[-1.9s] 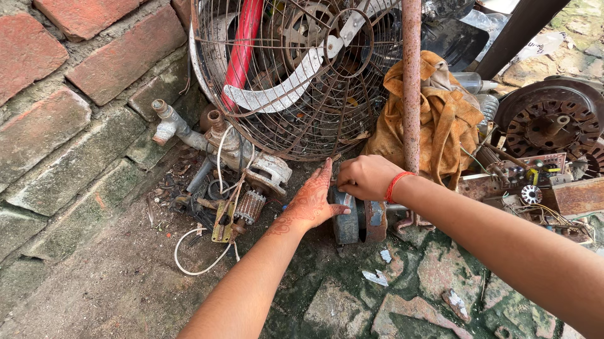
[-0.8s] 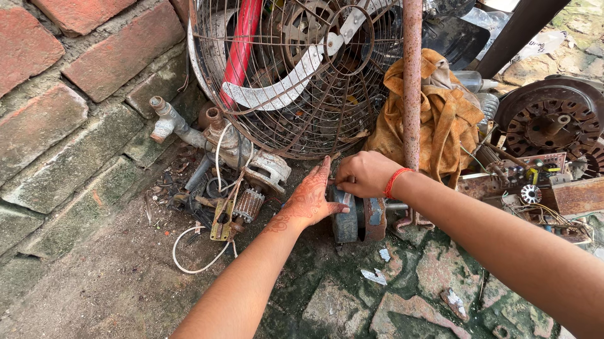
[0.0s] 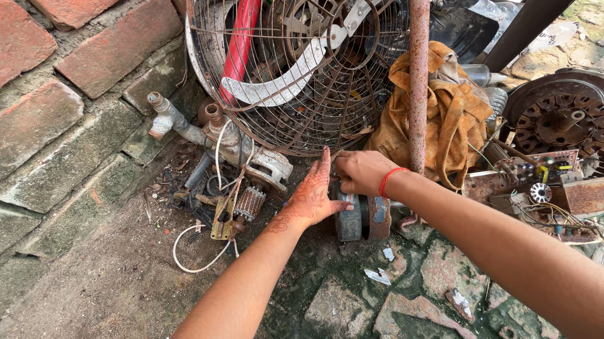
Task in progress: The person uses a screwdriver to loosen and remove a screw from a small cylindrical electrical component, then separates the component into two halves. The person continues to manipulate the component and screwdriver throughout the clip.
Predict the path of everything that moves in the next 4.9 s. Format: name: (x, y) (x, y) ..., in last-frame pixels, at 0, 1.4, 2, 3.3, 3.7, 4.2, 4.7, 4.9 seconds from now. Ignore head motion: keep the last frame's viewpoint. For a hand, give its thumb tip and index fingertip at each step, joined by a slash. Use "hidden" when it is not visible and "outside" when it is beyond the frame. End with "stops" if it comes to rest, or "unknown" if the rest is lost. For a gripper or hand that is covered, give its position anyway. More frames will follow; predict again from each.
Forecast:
rusty blue cylindrical motor: (362, 216) (361, 207) (362, 207) (361, 218) (345, 220) (348, 215) (376, 212) (369, 217)
left hand: (353, 211)/(322, 144) (350, 212)/(332, 150) (363, 234)/(351, 166) (354, 211)/(347, 171) (317, 215)/(317, 183) (322, 216)/(319, 184) (323, 195)/(323, 180) (338, 198)/(338, 178)
right hand: (345, 184)/(350, 174) (396, 141)/(393, 137) (360, 195)/(367, 166) (357, 186)/(385, 181) (379, 234)/(393, 234) (365, 217)/(382, 222) (375, 205)/(382, 187) (367, 206)/(366, 196)

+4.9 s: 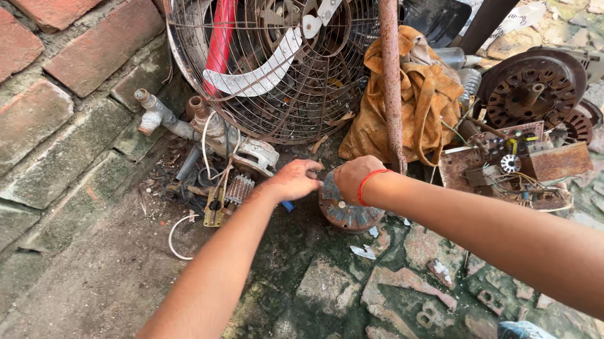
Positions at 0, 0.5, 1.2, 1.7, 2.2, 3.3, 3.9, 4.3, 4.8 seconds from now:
rusty blue cylindrical motor: (351, 202) (351, 204) (338, 201) (330, 189) (330, 192) (331, 181) (334, 198) (342, 200) (341, 208)
left hand: (321, 186)/(321, 167) (358, 190)/(342, 173) (329, 183)/(313, 180) (303, 177)/(295, 174) (297, 187)/(297, 187) (296, 158)/(296, 153) (295, 175)/(309, 148) (297, 193)/(311, 159) (339, 227)/(325, 171)
right hand: (349, 192)/(347, 182) (338, 180)/(344, 175) (365, 181)/(365, 173) (352, 184)/(358, 166) (352, 186)/(350, 160) (360, 177)/(363, 146) (358, 187)/(361, 169) (353, 191)/(370, 175) (340, 194)/(347, 169)

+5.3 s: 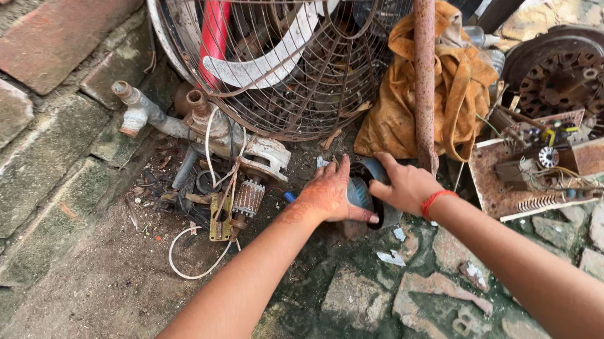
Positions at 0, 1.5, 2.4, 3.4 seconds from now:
rusty blue cylindrical motor: (366, 197) (367, 203) (369, 206) (359, 187)
left hand: (371, 226)/(340, 154) (338, 171)/(329, 191) (362, 187)/(338, 174) (336, 173)/(324, 175)
right hand: (373, 186)/(383, 153) (376, 206)/(361, 177) (373, 189)/(367, 159) (386, 162)/(393, 184)

